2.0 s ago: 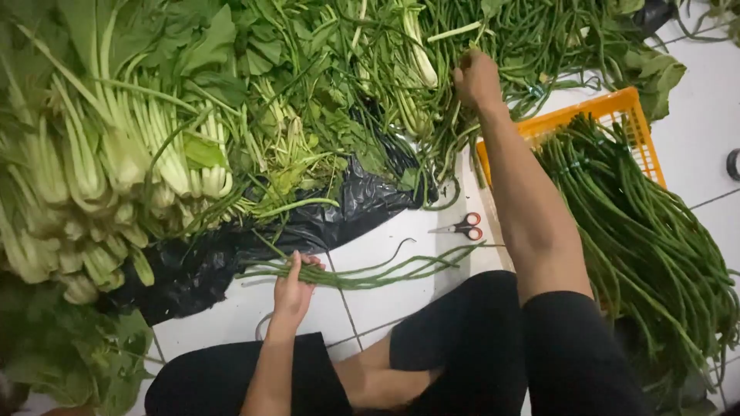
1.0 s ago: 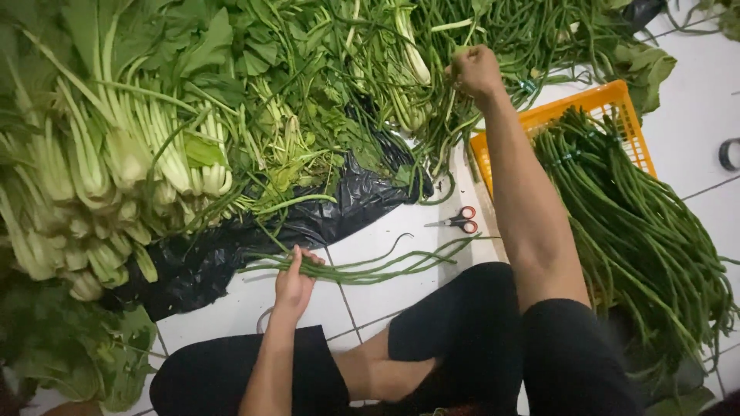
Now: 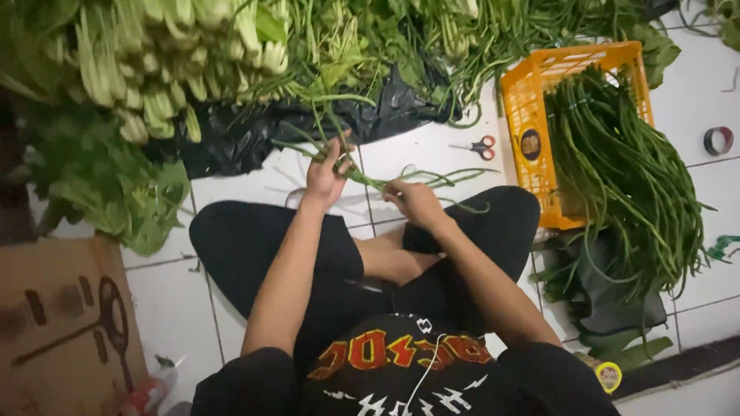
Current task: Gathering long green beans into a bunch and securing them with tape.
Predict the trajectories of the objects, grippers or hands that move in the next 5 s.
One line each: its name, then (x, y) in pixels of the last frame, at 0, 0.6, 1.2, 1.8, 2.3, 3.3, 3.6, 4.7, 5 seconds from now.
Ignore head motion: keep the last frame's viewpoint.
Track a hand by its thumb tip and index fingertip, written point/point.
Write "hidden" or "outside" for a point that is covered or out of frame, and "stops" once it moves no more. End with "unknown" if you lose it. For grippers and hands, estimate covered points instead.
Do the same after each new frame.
bunch of long green beans: (370, 183) (353, 167) (349, 161) (342, 150) (350, 156) (352, 157) stops
left hand: (333, 143)/(346, 133) (305, 131)/(320, 112) (350, 137)/(363, 131) (358, 138)/(359, 167) (365, 152)/(368, 178) (362, 168)/(377, 170) (365, 161)/(369, 184) (368, 161)/(368, 175) (366, 162)/(373, 185)
right hand: (387, 199)/(389, 193) (435, 179)/(433, 173) (364, 156)/(362, 136) (350, 142)/(349, 137) (344, 140)/(342, 135) (359, 143)/(359, 109) (358, 144)/(353, 127) (350, 153)/(348, 150) (354, 155)/(374, 121)

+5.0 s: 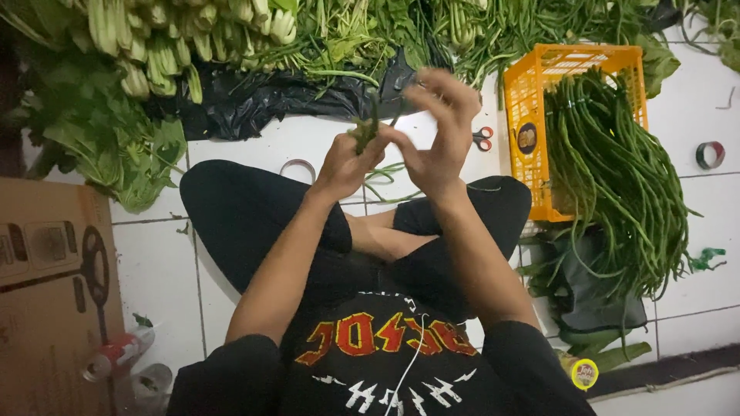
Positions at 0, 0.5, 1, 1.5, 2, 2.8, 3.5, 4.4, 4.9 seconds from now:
bunch of long green beans: (367, 135) (365, 135) (363, 133) (342, 140) (335, 139) (334, 129) (335, 126) (334, 127) (352, 153)
scissors with red and black handles: (478, 138) (478, 138) (478, 138) (476, 140) (464, 142) (457, 141) (407, 129) (421, 113) (469, 145)
left hand: (382, 135)/(386, 161) (385, 136)/(395, 134) (383, 137)/(391, 118) (361, 123)/(374, 119) (361, 124)/(369, 117) (358, 110)/(371, 104) (356, 110)/(371, 105) (357, 110)/(367, 106) (366, 118)/(373, 120)
right hand: (376, 121)/(402, 86) (396, 106)/(399, 87) (399, 108)/(406, 83) (484, 148)/(496, 130) (472, 149)/(474, 143) (458, 152)/(461, 139) (399, 155)/(399, 123) (415, 135)/(433, 102) (469, 157)/(475, 158)

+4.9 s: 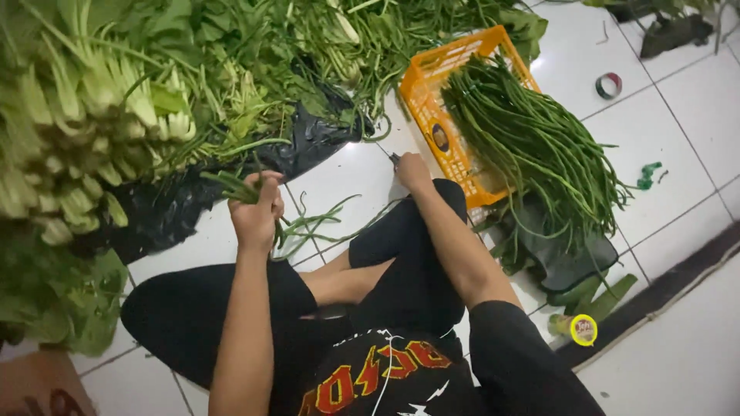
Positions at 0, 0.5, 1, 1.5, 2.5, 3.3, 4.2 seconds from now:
bunch of long green beans: (272, 214) (280, 212) (273, 193) (248, 198) (257, 214) (303, 207) (297, 205)
left hand: (272, 179)/(279, 178) (242, 168)/(269, 189) (187, 169)/(219, 176) (147, 181)/(178, 186) (196, 175)/(214, 185) (309, 180)/(312, 175) (315, 177)/(313, 170)
right hand: (399, 169)/(405, 167) (282, 237)/(279, 223) (320, 206)/(324, 198) (327, 218)/(309, 186) (384, 142)/(388, 130) (328, 194)/(329, 197) (330, 184)/(323, 176)

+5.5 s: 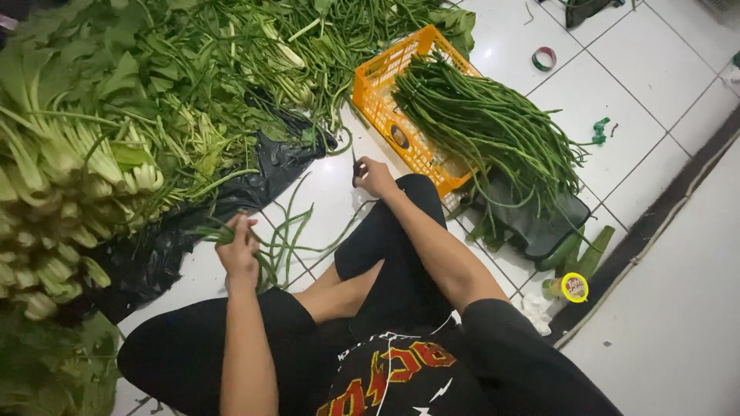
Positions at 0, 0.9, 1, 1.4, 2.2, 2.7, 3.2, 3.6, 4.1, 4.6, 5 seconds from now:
bunch of long green beans: (264, 252) (239, 251) (238, 254) (280, 244) (280, 243) (273, 241) (270, 240) (268, 236) (276, 230) (286, 225) (280, 223)
scissors with red and black handles: (356, 169) (309, 219) (311, 232) (319, 205) (299, 207) (287, 207) (273, 202) (290, 188) (300, 190) (303, 179) (303, 183)
left hand: (242, 216)/(242, 214) (175, 240)/(181, 234) (183, 229)/(188, 223) (290, 223)/(286, 220) (291, 228)/(290, 224) (287, 225)/(285, 220) (280, 220)/(276, 217) (276, 211)/(271, 209) (279, 196)/(277, 197) (298, 202)/(294, 199) (296, 203)/(292, 199)
right hand: (355, 180)/(358, 166) (315, 228)/(308, 221) (321, 242)/(307, 232) (319, 221)/(315, 205) (297, 218)/(297, 201) (297, 216)/(288, 201) (287, 207)/(275, 195) (298, 202)/(290, 184) (306, 205)/(295, 182) (297, 196)/(298, 172) (296, 196)/(295, 175)

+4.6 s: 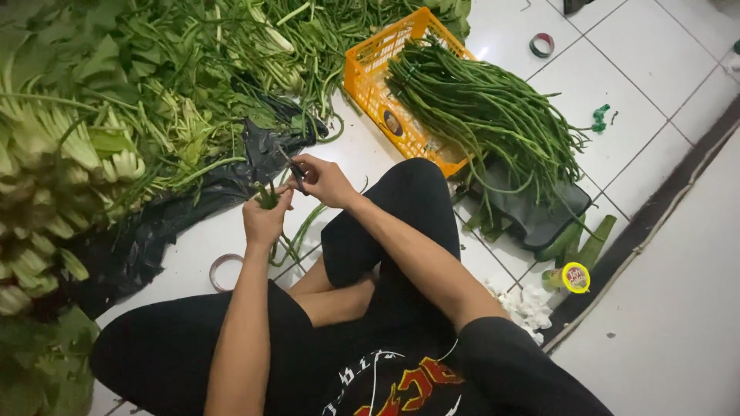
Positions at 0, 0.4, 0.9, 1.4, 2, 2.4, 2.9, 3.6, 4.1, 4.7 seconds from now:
bunch of long green beans: (277, 217) (272, 216) (265, 217) (256, 219) (244, 215) (246, 215) (247, 214) (247, 214) (254, 216) (256, 217)
scissors with red and black handles: (295, 170) (295, 173) (290, 172) (280, 178) (276, 184) (275, 186) (276, 186) (278, 184) (334, 160) (353, 155)
left hand: (290, 194)/(287, 191) (288, 194)/(284, 191) (270, 194)/(267, 190) (249, 183)/(245, 182) (241, 181)/(239, 180) (247, 183)/(244, 180) (249, 185)/(245, 181) (249, 184)/(247, 180) (247, 181)/(245, 177) (246, 181)/(253, 184)
right hand: (289, 188)/(290, 163) (288, 187)/(287, 166) (284, 190)/(287, 163) (291, 193)/(289, 170) (290, 201)/(285, 177) (285, 204)/(285, 180) (284, 206)/(285, 179) (290, 200)/(289, 179) (340, 170)/(348, 161) (281, 165)/(278, 162)

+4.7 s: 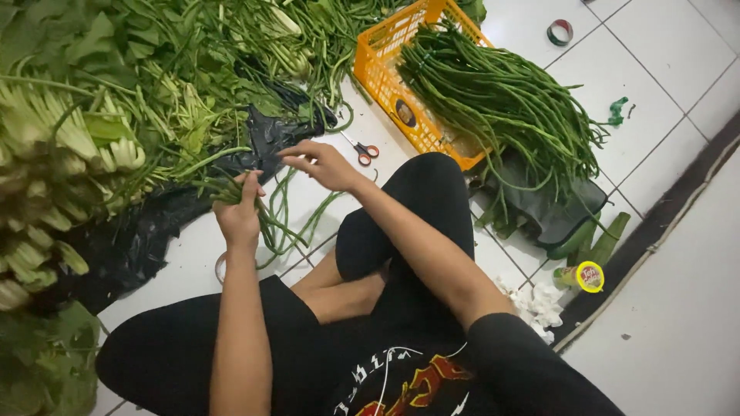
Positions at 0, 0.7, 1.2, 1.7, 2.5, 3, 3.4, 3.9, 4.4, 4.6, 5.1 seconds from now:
bunch of long green beans: (261, 210) (261, 204) (245, 200) (224, 203) (245, 215) (241, 215) (229, 214) (243, 220) (266, 190) (293, 175) (289, 195)
left hand: (251, 173)/(258, 176) (271, 179)/(274, 184) (245, 177)/(260, 189) (109, 215)/(135, 206) (191, 193)/(214, 196) (199, 187)/(220, 191) (138, 202)/(168, 204) (176, 199)/(205, 199) (165, 192)/(194, 201) (187, 189)/(212, 197) (207, 176)/(220, 196)
right hand: (287, 157)/(284, 153) (265, 172)/(261, 170) (248, 226)/(227, 132) (290, 207)/(296, 203) (265, 221)/(257, 199) (256, 214)/(246, 206) (282, 203)/(285, 206) (247, 261)/(227, 211) (335, 174)/(337, 168) (351, 153)/(356, 145) (348, 196)/(349, 185)

